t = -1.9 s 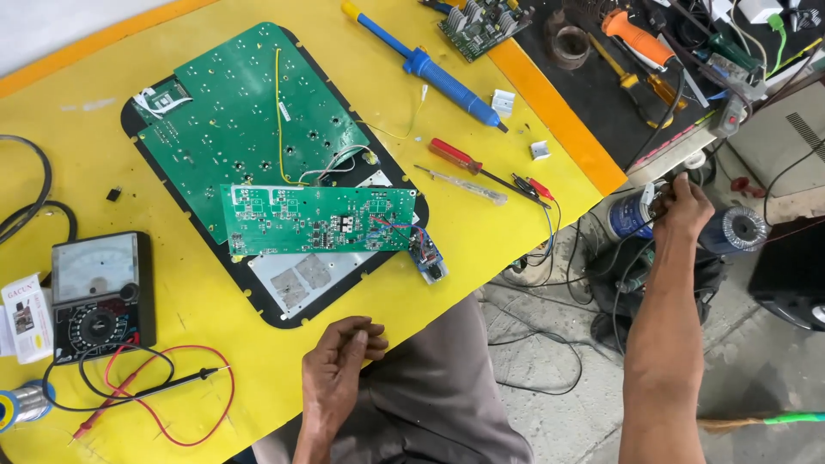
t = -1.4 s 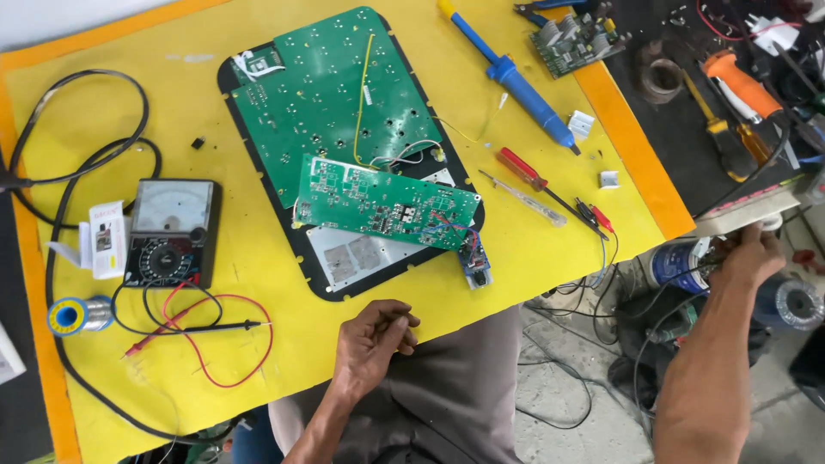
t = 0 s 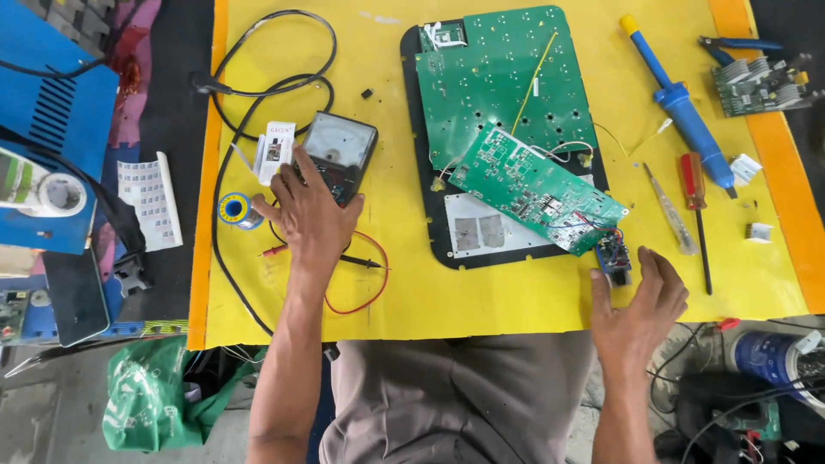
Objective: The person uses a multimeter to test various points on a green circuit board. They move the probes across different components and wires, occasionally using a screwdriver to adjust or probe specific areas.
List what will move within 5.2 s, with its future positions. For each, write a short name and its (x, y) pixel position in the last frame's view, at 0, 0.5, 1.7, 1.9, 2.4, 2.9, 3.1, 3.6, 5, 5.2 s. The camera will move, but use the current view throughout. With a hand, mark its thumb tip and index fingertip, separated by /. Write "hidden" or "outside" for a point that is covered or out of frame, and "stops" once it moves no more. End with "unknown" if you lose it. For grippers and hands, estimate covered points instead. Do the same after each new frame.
black analog multimeter: (335, 155) (338, 172) (352, 172) (353, 177) (360, 187) stops
red multimeter probe: (276, 250) hidden (500, 369) (541, 370) (566, 339) (472, 287) (474, 270) (510, 231) (522, 241) (528, 235)
black multimeter probe: (361, 262) (361, 262) (532, 382) (556, 400) (520, 319) (549, 390) (571, 349) (603, 267) (575, 275) (576, 275)
left hand: (359, 199)/(294, 151) (348, 206)/(299, 173) (391, 214)/(315, 170) (389, 214)/(324, 185) (541, 328)/(584, 286) (525, 271)/(529, 269) (516, 250)/(538, 234) (558, 226)/(560, 215) (557, 238)/(563, 220) (565, 232)/(571, 211)
right hand: (595, 271)/(645, 251) (496, 344)/(504, 328) (552, 398)/(542, 412) (556, 401)/(551, 409) (528, 424)/(530, 394) (510, 407)/(524, 383) (582, 322)/(586, 297) (609, 273)/(631, 248) (581, 258)/(587, 244) (582, 261)/(590, 253)

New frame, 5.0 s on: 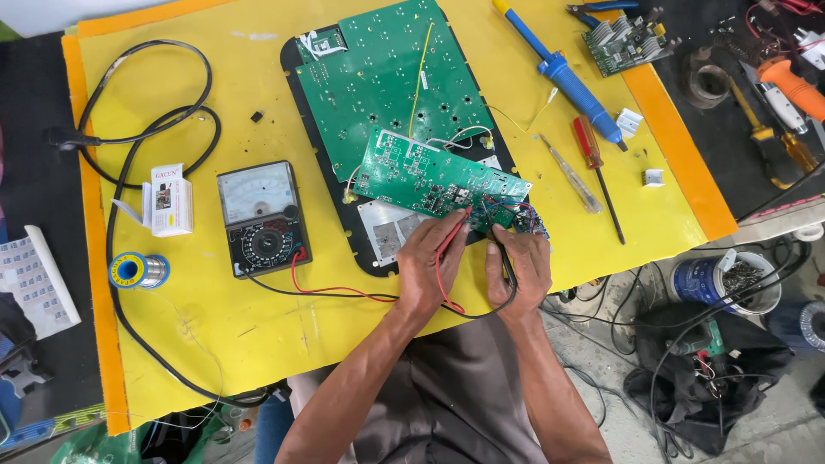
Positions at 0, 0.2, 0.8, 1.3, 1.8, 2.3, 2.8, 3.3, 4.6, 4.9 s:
red multimeter probe: (452, 232) (456, 226) (459, 226) (460, 227) (458, 227) (458, 227) (458, 227) (459, 227) (487, 201) (486, 203)
black multimeter probe: (503, 255) (503, 256) (522, 247) (519, 240) (514, 235) (513, 229) (513, 229) (518, 231) (501, 252) (500, 250)
left hand: (467, 228)/(467, 210) (471, 222)/(471, 201) (472, 223)/(473, 204) (473, 223)/(473, 204) (468, 226)/(468, 205) (469, 225)/(468, 203) (469, 226)/(468, 203) (468, 226)/(468, 203) (499, 201)/(499, 186) (497, 203)/(498, 187)
right hand: (494, 242)/(496, 229) (496, 245)/(501, 236) (515, 238)/(521, 225) (511, 233)/(519, 215) (505, 235)/(514, 214) (507, 233)/(516, 213) (507, 234)/(516, 213) (511, 234)/(520, 214) (489, 244)/(494, 228) (489, 243)/(493, 228)

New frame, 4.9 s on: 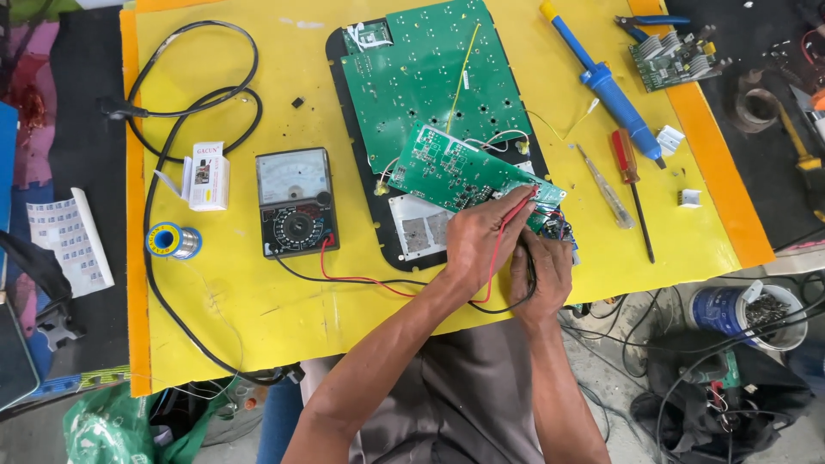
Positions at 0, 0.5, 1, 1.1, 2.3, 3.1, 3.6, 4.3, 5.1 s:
red multimeter probe: (518, 206) (519, 206) (505, 207) (487, 209) (483, 220) stops
black multimeter probe: (527, 254) (527, 254) (529, 236) (545, 237) (548, 239) (550, 236) (547, 237) (546, 236) (517, 272)
left hand: (530, 207)/(533, 191) (531, 205)/(532, 188) (520, 204)/(524, 187) (500, 206)/(504, 188) (498, 221)/(498, 203) stops
right hand: (517, 246)/(522, 231) (517, 245)/(523, 230) (528, 246)/(531, 230) (541, 246)/(548, 228) (544, 240)/(550, 222) (546, 239)/(555, 218) (542, 239)/(550, 219) (540, 240)/(550, 220) (502, 256)/(506, 252)

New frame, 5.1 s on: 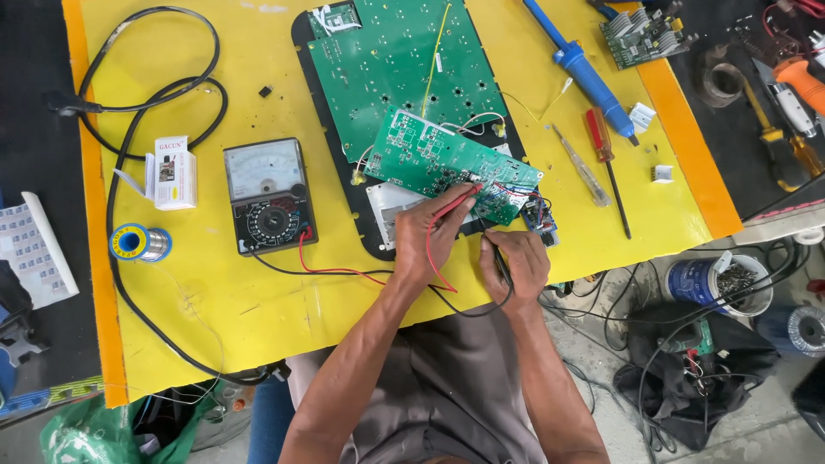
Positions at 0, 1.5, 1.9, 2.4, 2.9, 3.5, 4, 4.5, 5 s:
red multimeter probe: (456, 202) (456, 202) (456, 203) (457, 203) (457, 204) (447, 232) stops
black multimeter probe: (498, 255) (497, 250) (496, 248) (497, 249) (496, 250) (509, 252) (498, 247) (534, 258) (526, 235)
left hand: (472, 203)/(472, 185) (472, 202)/(470, 184) (470, 201)/(468, 183) (471, 200)/(469, 183) (471, 203)/(469, 187) (463, 228)/(465, 212) (461, 227)/(465, 213) (464, 229)/(469, 215) (467, 228)/(473, 213)
right hand: (482, 240)/(486, 235) (483, 236)/(484, 228) (483, 236)/(484, 228) (484, 235)/(484, 230) (484, 235)/(485, 228) (499, 235)/(501, 228) (480, 239)/(484, 222) (526, 238)/(533, 234) (517, 213)/(527, 203)

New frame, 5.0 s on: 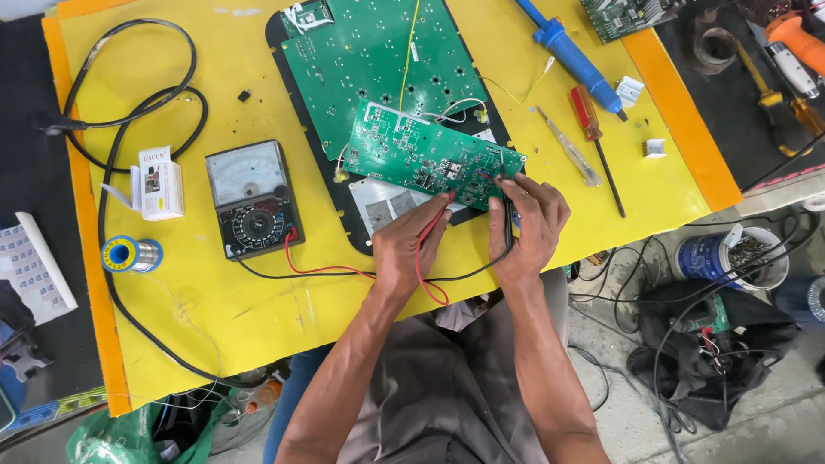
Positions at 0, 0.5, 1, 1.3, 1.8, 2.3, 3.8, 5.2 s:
red multimeter probe: (433, 220) (432, 221) (431, 220) (430, 221) (431, 221) (430, 222) (383, 193) (384, 192)
black multimeter probe: (507, 217) (504, 214) (505, 202) (503, 200) (500, 199) (500, 200) (443, 220) (447, 213)
left hand: (447, 213)/(451, 198) (447, 212)/(449, 200) (445, 212)/(449, 198) (447, 212)/(448, 196) (447, 212)/(447, 199) (445, 212)/(446, 199) (398, 187)/(397, 174) (400, 186)/(398, 173)
right hand: (496, 194)/(505, 183) (496, 204)/(507, 197) (498, 190)/(507, 183) (497, 188)/(503, 179) (493, 189)/(499, 183) (493, 189)/(499, 182) (430, 206)/(433, 192) (435, 196)/(438, 184)

